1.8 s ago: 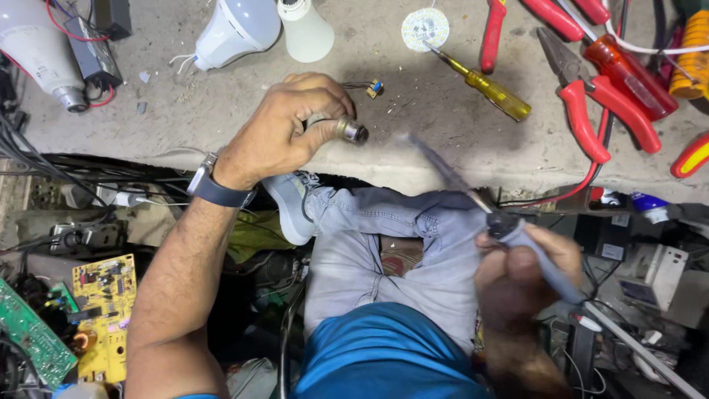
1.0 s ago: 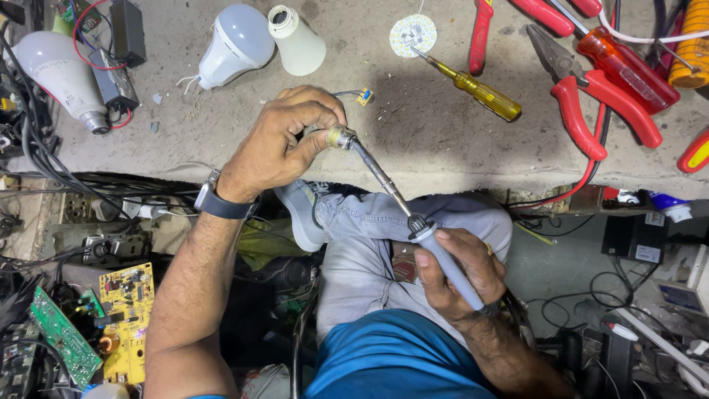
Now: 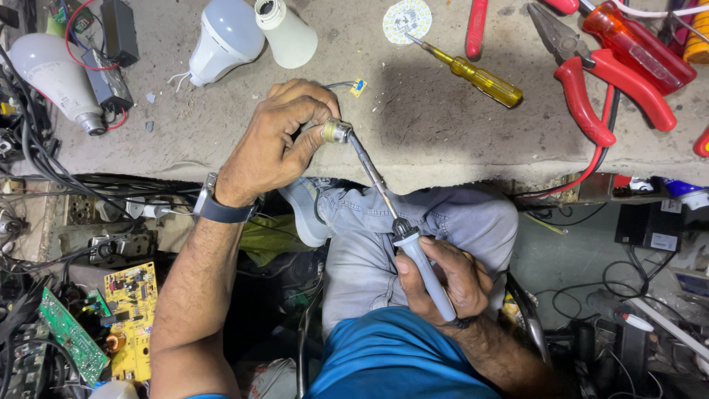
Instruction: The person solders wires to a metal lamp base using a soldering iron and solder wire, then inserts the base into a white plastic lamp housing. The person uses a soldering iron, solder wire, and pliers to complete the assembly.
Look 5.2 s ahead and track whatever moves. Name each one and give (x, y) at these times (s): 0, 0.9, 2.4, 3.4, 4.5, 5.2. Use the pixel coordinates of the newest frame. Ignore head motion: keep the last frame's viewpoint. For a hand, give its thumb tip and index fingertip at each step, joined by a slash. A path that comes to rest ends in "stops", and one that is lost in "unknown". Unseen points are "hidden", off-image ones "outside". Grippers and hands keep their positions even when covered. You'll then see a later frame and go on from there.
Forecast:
soldering iron with gray-blue handle: (402, 228) (413, 241) (442, 208) (578, 208) (540, 236) (480, 73)
metal lamp base: (337, 132) (353, 147) (369, 117) (395, 108) (364, 111) (410, 132)
left hand: (339, 135)/(328, 128) (354, 150)/(345, 141) (355, 113)/(354, 106) outside (358, 134)/(353, 94) (396, 158)/(392, 118)
right hand: (401, 260)/(430, 240) (413, 274)/(440, 251) (445, 243)/(463, 215) (587, 256)/(596, 228) (546, 292)/(582, 257) (443, 159)/(484, 109)

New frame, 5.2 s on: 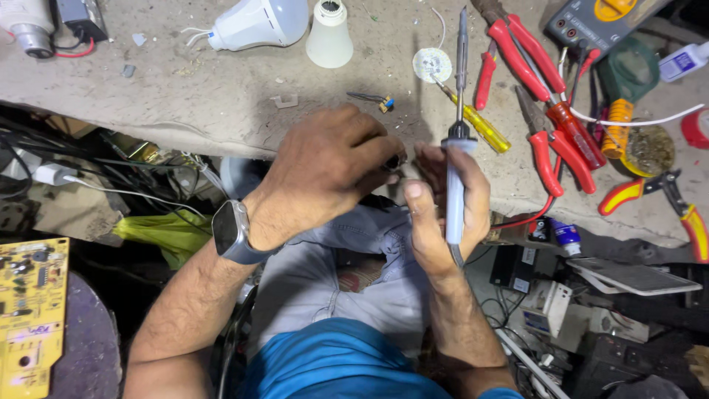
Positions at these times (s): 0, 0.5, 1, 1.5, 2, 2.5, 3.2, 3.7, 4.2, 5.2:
soldering iron with gray-blue handle: (459, 131) (482, 100) (500, 100) (462, 117) (441, 124) (443, 135) (436, 280) (393, 257) stops
metal lamp base: (393, 161) (439, 170) (434, 158) (386, 161) (374, 160) (372, 165) (345, 162) (337, 161) (341, 160) (346, 162)
left hand: (384, 180)/(392, 147) (444, 195)/(435, 132) (414, 169)/(408, 158) (382, 162)/(384, 156) (368, 156)/(370, 153) (367, 166)/(365, 157) (348, 158)/(347, 155) (336, 159)/(339, 155) (343, 159)/(342, 156) (348, 161)/(347, 157)
right hand: (417, 189)/(456, 158) (451, 178)/(501, 121) (437, 171)/(507, 124) (389, 176)/(457, 144) (377, 174)/(432, 148) (378, 171)/(435, 150) (456, 327)/(471, 293) (397, 295)/(414, 271) (386, 295)/(409, 272) (394, 299)/(413, 272)

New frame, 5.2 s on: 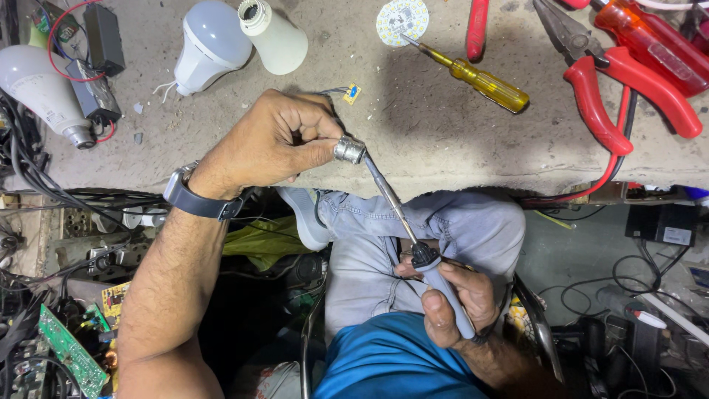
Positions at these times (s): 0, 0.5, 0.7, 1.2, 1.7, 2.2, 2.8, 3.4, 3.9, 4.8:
right hand: (431, 295)/(446, 264) (424, 289)/(438, 269) (425, 294)/(442, 268) (426, 287)/(443, 266) (438, 282)/(453, 254) (436, 284)/(449, 258) (420, 284)/(438, 260) (433, 283)/(450, 257) (428, 286)/(447, 259) (425, 288)/(445, 260)

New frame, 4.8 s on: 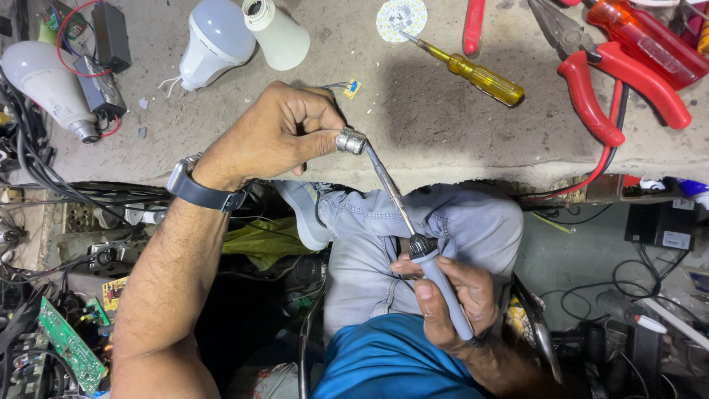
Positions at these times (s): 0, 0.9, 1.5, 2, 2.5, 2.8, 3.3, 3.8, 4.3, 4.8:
left hand: (346, 142)/(341, 140) (350, 140)/(350, 138) (349, 144)/(342, 141) (347, 143)/(340, 142) (348, 142)/(340, 142) (348, 142)/(341, 141) (347, 144)/(340, 141) (346, 145)/(338, 144) (350, 145)/(352, 137) (356, 151)/(358, 138)
right hand: (423, 284)/(444, 256) (427, 280)/(445, 253) (422, 287)/(443, 258) (423, 286)/(444, 258) (423, 285)/(444, 257) (427, 287)/(448, 259) (427, 285)/(446, 255) (434, 288)/(451, 257) (438, 285)/(455, 258) (441, 291)/(459, 260)

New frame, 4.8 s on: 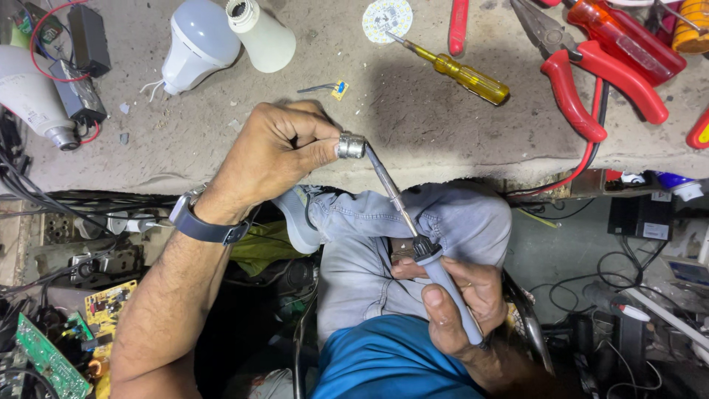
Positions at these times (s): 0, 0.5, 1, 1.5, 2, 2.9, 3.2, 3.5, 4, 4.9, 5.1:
soldering iron with gray-blue handle: (424, 247) (439, 235) (568, 239) (550, 249) (470, 234) (432, 228) stops
metal lamp base: (351, 146) (355, 145) (354, 142) (354, 140) (326, 117) (337, 123) (343, 122) stops
left hand: (345, 153)/(348, 140) (334, 156)/(326, 158) (315, 56)/(310, 57) (355, 173)/(359, 146) (325, 140)/(332, 103) (344, 146)/(336, 112) (346, 143)/(341, 110) (348, 144)/(341, 110) (348, 147)/(339, 114) stops
right hand: (435, 290)/(451, 259) (455, 277)/(467, 245) (581, 294)/(595, 265) (563, 317)/(588, 275) (484, 286)/(502, 253) (444, 269)/(452, 243) (451, 269)/(459, 243) (451, 269)/(459, 243) (445, 270)/(456, 246) stops

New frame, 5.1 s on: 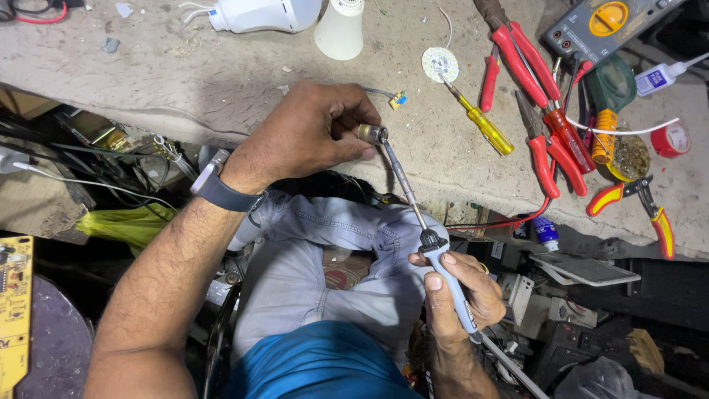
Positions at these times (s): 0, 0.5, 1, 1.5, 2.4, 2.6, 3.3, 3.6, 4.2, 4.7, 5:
soldering iron with gray-blue handle: (431, 239) (434, 239) (446, 232) (434, 235) (435, 237) (429, 242) (434, 235) (428, 247) (426, 234) (432, 226) (435, 225)
right hand: (434, 274)/(447, 255) (438, 278)/(451, 256) (467, 269)/(471, 245) (443, 271)/(453, 250) (445, 273)/(457, 252) (439, 275)/(449, 254) (440, 262)/(452, 245) (434, 278)/(448, 263) (429, 268)/(444, 252) (438, 262)/(451, 240) (438, 259)/(450, 238)

